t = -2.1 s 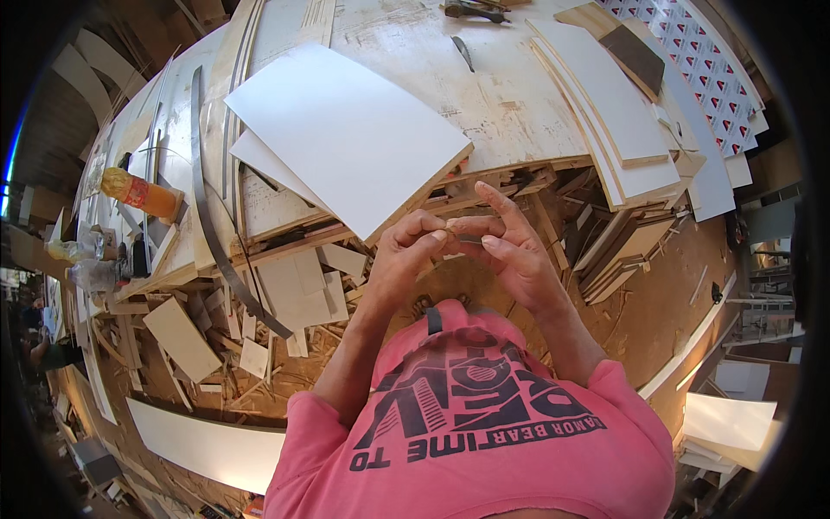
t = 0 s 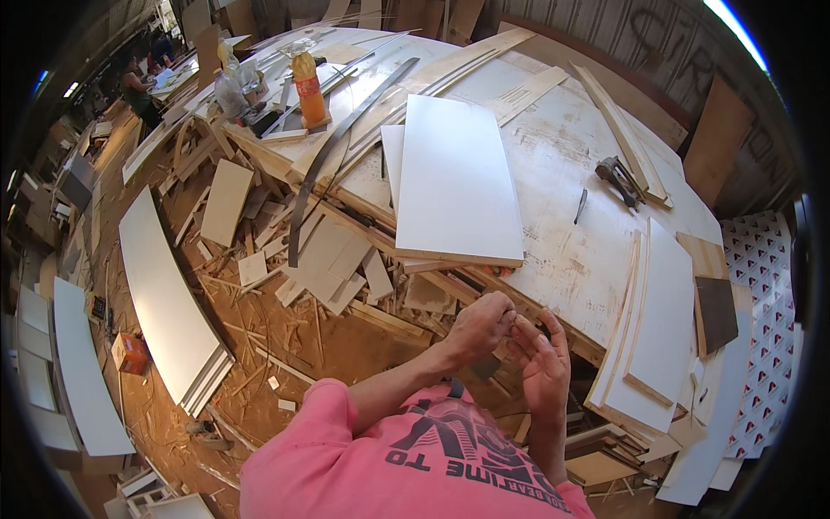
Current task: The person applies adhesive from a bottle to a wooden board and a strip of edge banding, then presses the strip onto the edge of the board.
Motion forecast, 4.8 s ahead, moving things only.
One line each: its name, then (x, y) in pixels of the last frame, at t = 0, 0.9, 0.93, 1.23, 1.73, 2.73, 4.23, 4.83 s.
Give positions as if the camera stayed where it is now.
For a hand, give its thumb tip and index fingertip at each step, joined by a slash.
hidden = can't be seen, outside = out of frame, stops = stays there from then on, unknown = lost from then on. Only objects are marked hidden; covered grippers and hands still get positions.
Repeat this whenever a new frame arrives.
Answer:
left hand: (513, 314)/(508, 312) (349, 267)/(360, 265) (346, 265)/(355, 263) (346, 273)/(346, 270) (300, 261)/(299, 262) (378, 289)/(385, 266) (407, 286)/(421, 253) (507, 367)/(526, 337)
right hand: (533, 343)/(541, 311) (371, 261)/(369, 235) (369, 262)/(366, 235) (357, 271)/(354, 244) (333, 285)/(327, 257) (361, 263)/(359, 244) (425, 298)/(453, 266) (505, 372)/(496, 366)

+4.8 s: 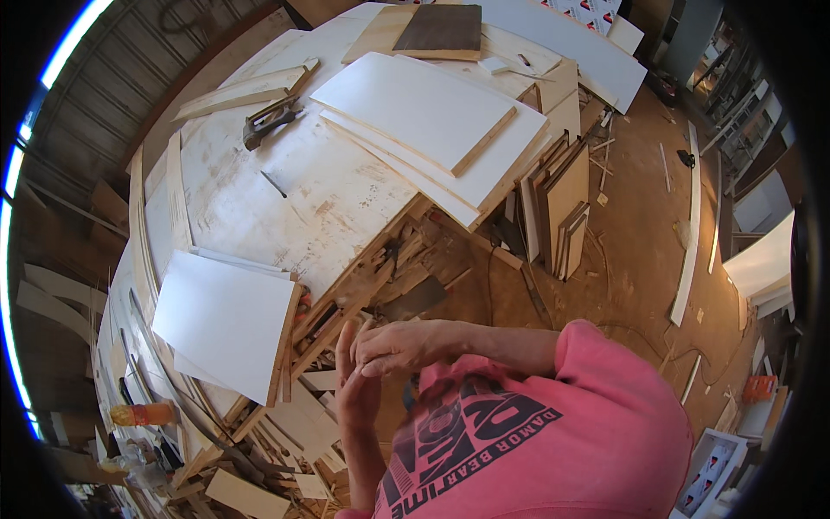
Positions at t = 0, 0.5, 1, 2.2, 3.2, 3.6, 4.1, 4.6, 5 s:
large white laminated board: (226, 322) (226, 322) (226, 322) (221, 323) (439, 121) (439, 111) stops
large white laminated board: (198, 370) (198, 370) (198, 370) (185, 364) (354, 73) (349, 91) stops
thick scuffed white board: hidden (230, 273) (230, 273) (230, 273) (230, 273) (230, 273) (230, 273) (213, 309) (209, 294)
left hand: (365, 366)/(352, 322) (422, 307)/(398, 272) (250, 402)/(244, 399) (223, 398)/(232, 394) (417, 185)/(402, 185) (393, 190)/(377, 194) (277, 362)/(265, 372) (246, 360)/(255, 359) (225, 347)/(233, 340)
right hand: (370, 370)/(367, 369) (433, 307)/(433, 316) (417, 254)/(402, 243) (245, 286)/(271, 292) (525, 119)/(520, 141) (565, 120)/(569, 120) (501, 255)/(500, 255) (378, 299)/(376, 291) (421, 296)/(422, 289)

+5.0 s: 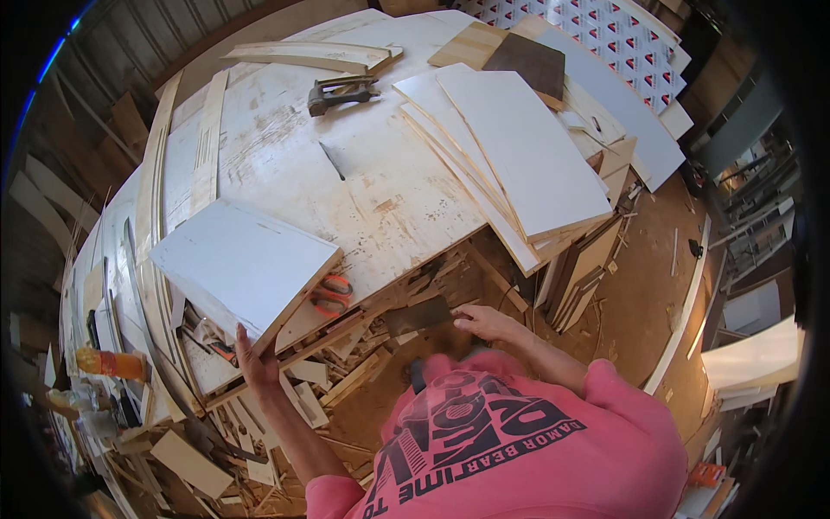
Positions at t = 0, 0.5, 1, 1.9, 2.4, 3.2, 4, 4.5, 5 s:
large white laminated board: (525, 149) (525, 149) (528, 154) (523, 154) (531, 137) (532, 133) (522, 114) stops
large white laminated board: (434, 101) (434, 101) (433, 135) hidden hidden hidden hidden hidden hidden
thick scuffed white board: (246, 266) (345, 182) (399, 141) (425, 180) (531, 181) (502, 164) (531, 162) (529, 170) (492, 183)
stack of long white boards: (473, 182) (473, 182) (477, 209) (501, 270) (502, 285) (481, 253) (458, 301) stops
left hand: (239, 326)/(245, 318) (279, 319)/(275, 300) (303, 332)/(282, 303) (301, 306)/(306, 279) (452, 271)/(439, 263) (432, 234)/(426, 239) (471, 250)/(470, 257) (444, 262)/(435, 267) (391, 212)/(369, 205)
right hand: (461, 323)/(459, 315) (605, 248)/(591, 251) (615, 218)/(596, 220) (473, 341)/(461, 338) (546, 300)/(538, 294) (534, 179)/(526, 174) (565, 174)/(550, 173) (591, 197)/(576, 204) (553, 283)/(541, 291)

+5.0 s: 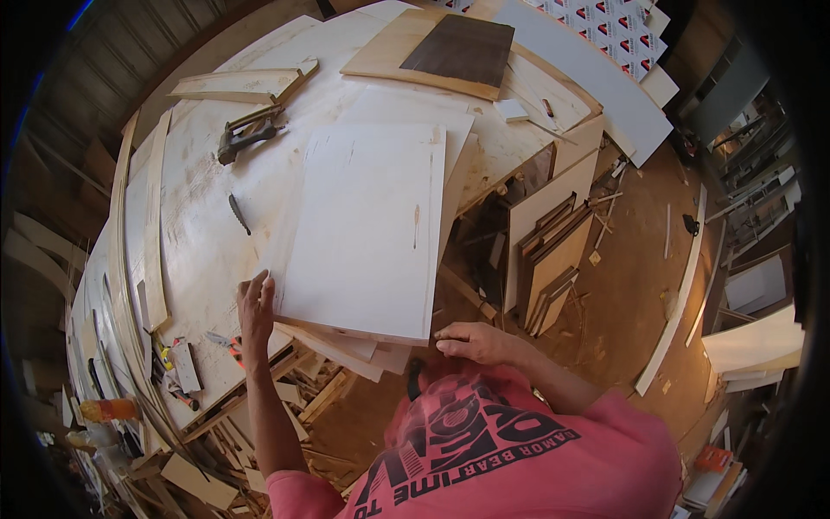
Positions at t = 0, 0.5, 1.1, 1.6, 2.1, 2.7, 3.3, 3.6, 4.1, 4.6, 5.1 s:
large white laminated board: (409, 114) (360, 139) (311, 169) (283, 196) (305, 184) (281, 219) stops
thick scuffed white board: (366, 231) (333, 261) (320, 277) (286, 294) (293, 288) (312, 270) (336, 265) (340, 261) (351, 290) (305, 313) (116, 432)
stack of long white boards: (357, 356) (358, 343) (336, 328) (307, 335) (299, 348) (266, 337) stops
left hand: (267, 282)/(254, 272) (331, 360)/(332, 351) (312, 352)/(322, 342) (276, 351)/(281, 345) (285, 367)/(275, 359) (308, 346)/(294, 342) (316, 325)/(302, 322) (310, 317)/(295, 315) (293, 338)/(291, 339) (281, 352)/(290, 341) (186, 396)/(190, 387)
right hand: (446, 342)/(442, 344) (480, 218)/(472, 226) (459, 209)/(437, 219) (445, 235)/(420, 240) (493, 223)/(491, 221) (451, 181)/(456, 166) (473, 159)/(469, 150) (476, 159)/(471, 153) (501, 172)/(486, 180) (507, 168)/(482, 175) (279, 195)/(300, 173)

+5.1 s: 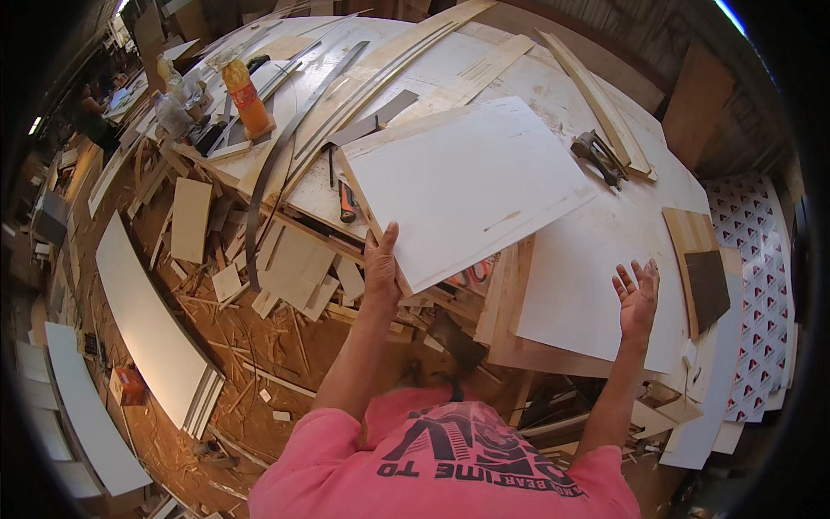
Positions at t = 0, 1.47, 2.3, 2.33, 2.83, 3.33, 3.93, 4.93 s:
large white laminated board: (597, 279) (607, 305) (650, 257) (658, 246) (637, 278) (615, 316) (601, 315) (616, 303)
large white laminated board: hidden hidden (599, 319) (599, 319) (599, 319) hidden hidden (564, 286)
thick scuffed white board: (460, 188) (477, 190) stops
small white laminated board: hidden hidden hidden hidden hidden hidden (508, 280) (529, 214)
left hand: (394, 223)/(386, 215) (494, 291)/(482, 288) (506, 195)/(491, 195) (512, 172)/(495, 172) (533, 253)/(519, 253) (531, 305)/(523, 321) (504, 306)/(478, 298) (507, 262)/(496, 248)
right hand: (650, 264)/(648, 259) (664, 355)/(658, 352) (732, 315)/(724, 307) (743, 310)/(735, 301) (717, 339)/(709, 330) (681, 374)/(669, 365) (658, 362)/(644, 350) (675, 388)/(668, 367)

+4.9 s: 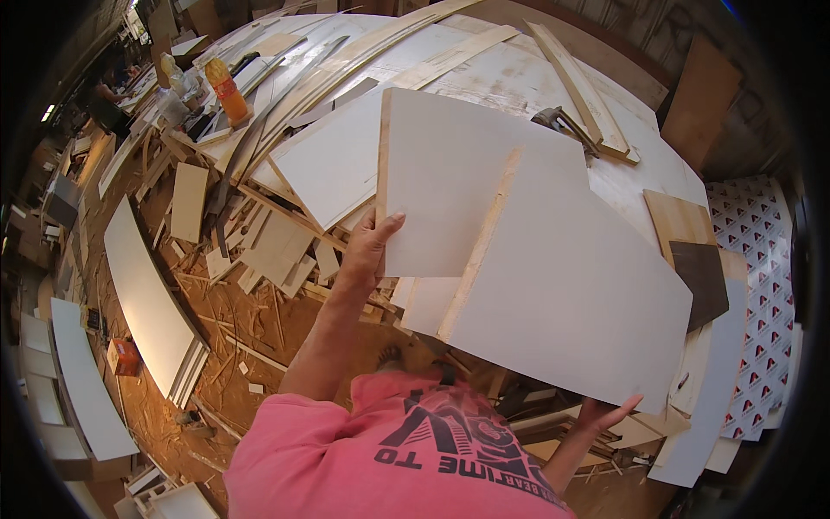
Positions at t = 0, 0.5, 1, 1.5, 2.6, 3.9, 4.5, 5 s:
large white laminated board: (571, 285) (544, 285) (522, 304) (526, 297) stops
large white laminated board: (477, 247) (443, 219) hidden hidden hidden hidden hidden hidden
small white laminated board: (447, 175) (343, 144) (352, 148) stops
dark brown edge banding strip: hidden hidden hidden hidden (712, 315) hidden (495, 370) (509, 393)
left hand: (399, 213)/(400, 204) (296, 179)/(299, 181) (297, 198)/(301, 227) (305, 218)/(291, 219) (503, 287)/(490, 267) (580, 301)/(569, 279) (406, 325)/(411, 320) (436, 349)/(441, 334)
right hand: (641, 394)/(635, 367) (602, 394)/(598, 370) (573, 375)/(554, 362) (638, 389)/(629, 398) (680, 319)/(685, 309) unknown

